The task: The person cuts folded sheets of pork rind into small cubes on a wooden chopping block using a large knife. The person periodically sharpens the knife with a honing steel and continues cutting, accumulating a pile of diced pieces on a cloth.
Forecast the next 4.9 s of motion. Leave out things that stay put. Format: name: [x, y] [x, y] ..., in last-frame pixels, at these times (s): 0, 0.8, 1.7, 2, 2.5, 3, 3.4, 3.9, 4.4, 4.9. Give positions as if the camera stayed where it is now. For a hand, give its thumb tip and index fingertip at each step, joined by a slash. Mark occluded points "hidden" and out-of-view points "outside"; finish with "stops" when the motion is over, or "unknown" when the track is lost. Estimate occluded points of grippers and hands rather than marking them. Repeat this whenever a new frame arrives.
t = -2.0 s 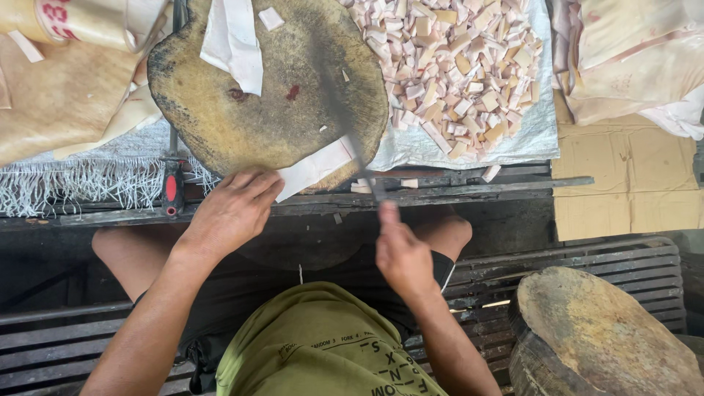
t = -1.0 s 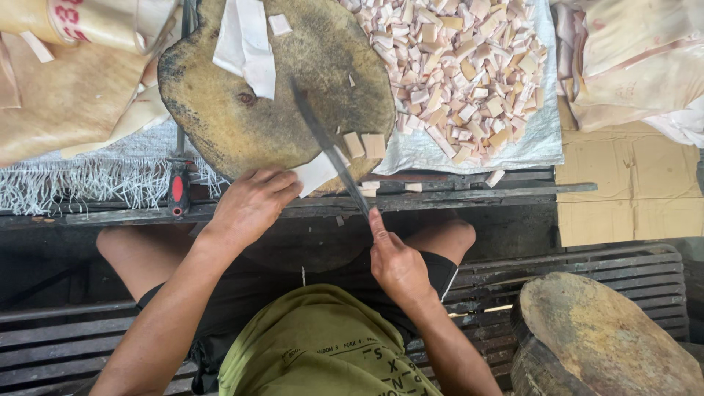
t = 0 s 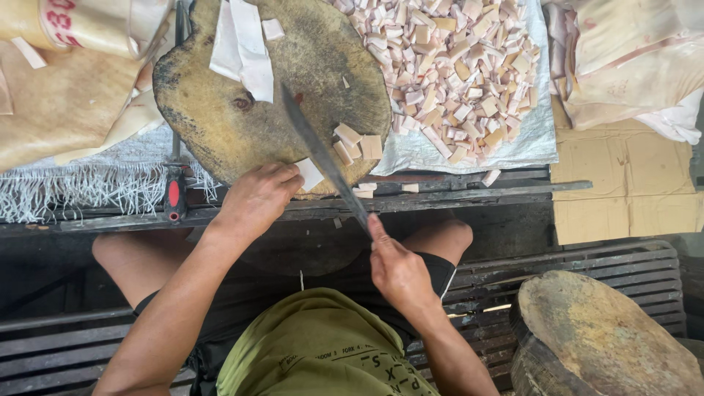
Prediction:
large knife: [330, 167] [319, 196] [418, 168] [407, 165] [366, 153] [354, 158] [359, 158] [340, 163] [335, 164] [334, 167]
pork rind strip: [254, 56] [254, 56] [324, 125] [335, 151] [338, 166] [324, 175] stops
left hand: [283, 191]/[295, 179] [230, 128]/[225, 117] [321, 135]/[320, 122] [318, 176]/[316, 149] [320, 196]/[319, 171] [283, 210]/[297, 188] [276, 214]/[298, 188] [289, 203]/[306, 183] [301, 199]/[314, 180] [303, 197]/[314, 180]
right hand: [375, 248]/[375, 213] [378, 268]/[377, 231] [417, 240]/[432, 209] [415, 240]/[430, 204] [396, 240]/[400, 200] [391, 241]/[393, 205] [392, 240]/[403, 208] [385, 241]/[387, 208] [384, 244]/[386, 210] [382, 256]/[387, 221]

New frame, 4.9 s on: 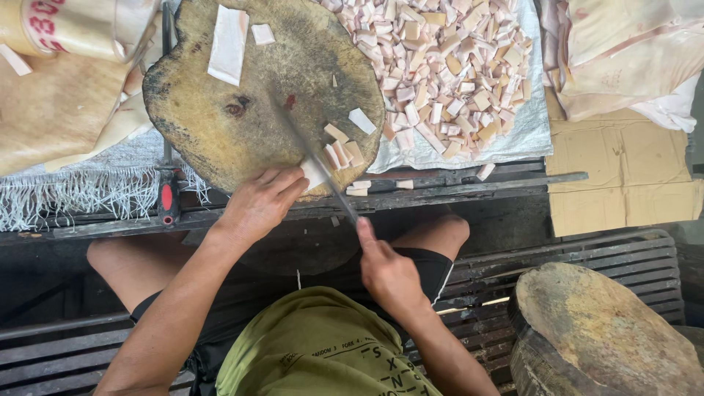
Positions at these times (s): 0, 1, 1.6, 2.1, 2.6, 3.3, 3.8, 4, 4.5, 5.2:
large knife: [321, 167] [386, 171] [399, 156] [348, 163] [338, 162] [385, 137] [391, 142] [332, 170] [322, 201] [341, 131]
pork rind strip: [313, 173] [334, 154] hidden hidden hidden hidden hidden hidden hidden hidden
pork rind strip: [228, 45] [241, 41] [315, 168] [318, 176] [316, 176] [319, 168] [318, 170] [318, 171] [315, 168] hidden
left hand: [292, 198]/[302, 180] [256, 73]/[219, 53] [296, 193]/[300, 156] [288, 208]/[297, 176] [281, 207]/[299, 188] [290, 195]/[303, 182] [293, 193]/[301, 184] [300, 193]/[303, 184] [280, 181]/[280, 178] [305, 155]/[310, 131]
right hand: [373, 255]/[376, 220] [409, 244]/[417, 210] [413, 224]/[423, 192] [382, 244]/[382, 210] [379, 246]/[377, 210] [407, 244]/[421, 211] [409, 247]/[425, 213] [380, 250]/[385, 217] [381, 270]/[386, 233] [359, 189]/[368, 151]

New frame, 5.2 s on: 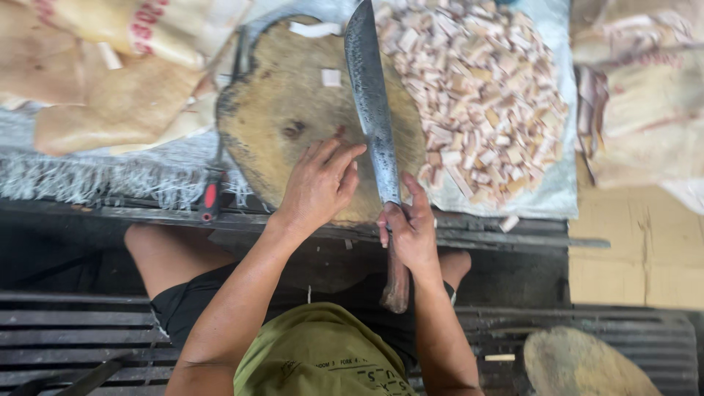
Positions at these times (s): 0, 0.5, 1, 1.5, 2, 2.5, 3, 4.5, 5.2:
large knife: [382, 154] [291, 119] outside outside outside [311, 34] [545, 185] [627, 289] [599, 232]
pale pork rind sheet: hidden hidden outside outside outside [165, 82] [393, 166] [357, 187] [330, 199]
left hand: [351, 170]/[360, 149] [166, 87]/[153, 65] outside outside outside outside [359, 146]/[351, 145] [295, 210]/[295, 208] [287, 216]/[289, 212]
right hand: [390, 209]/[404, 175] [301, 163]/[305, 130] [123, 41]/[125, 3] [105, 13]/outside [130, 10]/outside [324, 94]/[338, 54] [514, 246]/[541, 215] [497, 318]/[557, 335] [456, 291]/[497, 284]

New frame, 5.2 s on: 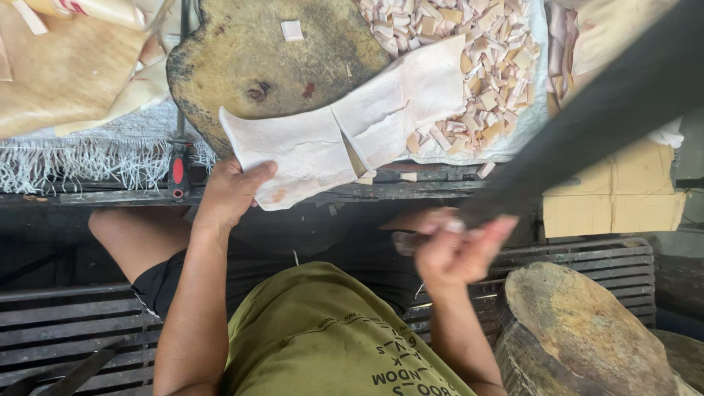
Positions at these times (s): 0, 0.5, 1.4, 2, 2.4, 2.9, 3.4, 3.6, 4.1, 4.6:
large knife: [572, 137] [383, 144] [281, 102] [320, 93] [519, 86] [579, 119] [247, 149] [454, 213] [331, 186] [309, 194]
honing steel with red and black handle: [180, 123] [180, 123] [202, 98] [154, 141] [340, 177] [394, 169] [348, 158] [315, 187] [389, 130] [320, 124]
pale pork rind sheet: [313, 148] [293, 140] [285, 136] stops
left hand: [272, 167]/[273, 165] [265, 150]/[257, 162] [211, 159]/[193, 144] [165, 226]/[152, 230] [261, 267]/[262, 246] [301, 242]/[299, 219] [283, 236]/[278, 230] [252, 257]/[251, 240] [307, 207]/[307, 196] [273, 210]/[271, 201]
right hand: [443, 218]/[481, 201] [384, 218]/[396, 185] [294, 214]/[296, 203] [314, 220]/[317, 213] [398, 189]/[403, 180] [423, 207]/[436, 203] [368, 216]/[380, 203] [436, 208]/[445, 205] [340, 284]/[350, 279] [346, 276]/[353, 270]

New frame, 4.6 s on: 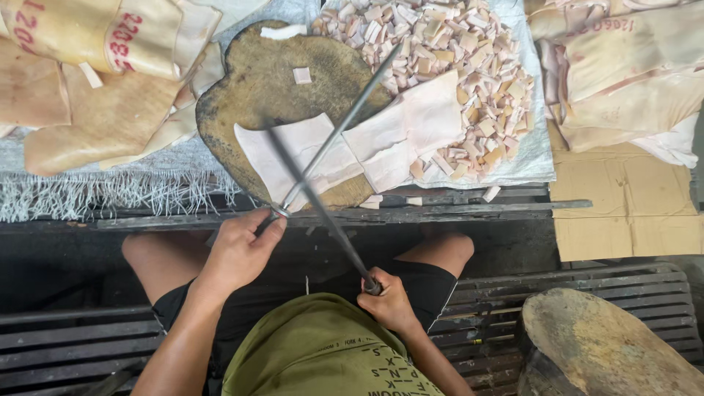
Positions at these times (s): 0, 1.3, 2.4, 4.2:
large knife: [321, 211] [513, 132] [339, 175] [451, 150]
honing steel with red and black handle: [328, 145] [388, 196] [278, 119] [219, 150]
long pale pork rind piece: [407, 130] [407, 130] [407, 130] [221, 44]
left hand: [286, 224]/[285, 216] [326, 241]/[322, 228] [264, 162]/[261, 153] [162, 16]/[134, 3]
right hand: [357, 290]/[364, 284] [411, 225]/[414, 225] [369, 273]/[373, 267] [416, 234]/[412, 228]

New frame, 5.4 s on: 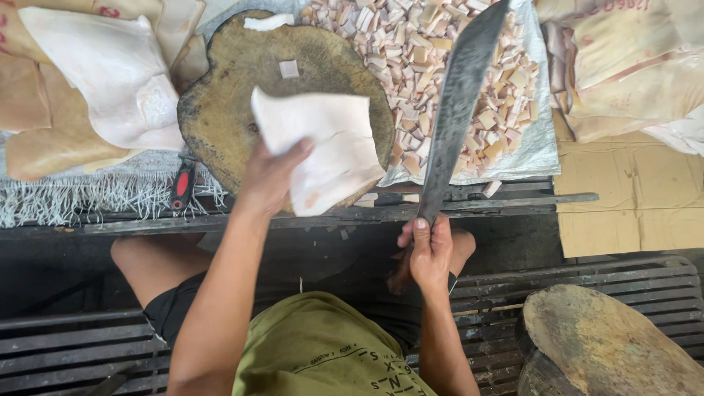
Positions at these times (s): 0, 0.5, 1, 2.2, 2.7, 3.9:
large knife: [449, 137] [372, 155] [465, 131] [403, 135] [336, 174] [389, 132]
pale pork rind sheet: [321, 145] [310, 164] [311, 166] [286, 184] [277, 189] [324, 167]
left hand: [309, 147]/[301, 122] [294, 171]/[284, 139] [293, 176]/[277, 146] [278, 190]/[274, 165] [272, 193]/[278, 169] [300, 164]/[297, 143]
right hand: [419, 219]/[414, 222] [392, 241]/[402, 209] [452, 238]/[482, 217] [405, 237]/[426, 212] [381, 254]/[378, 218] [414, 230]/[432, 198]

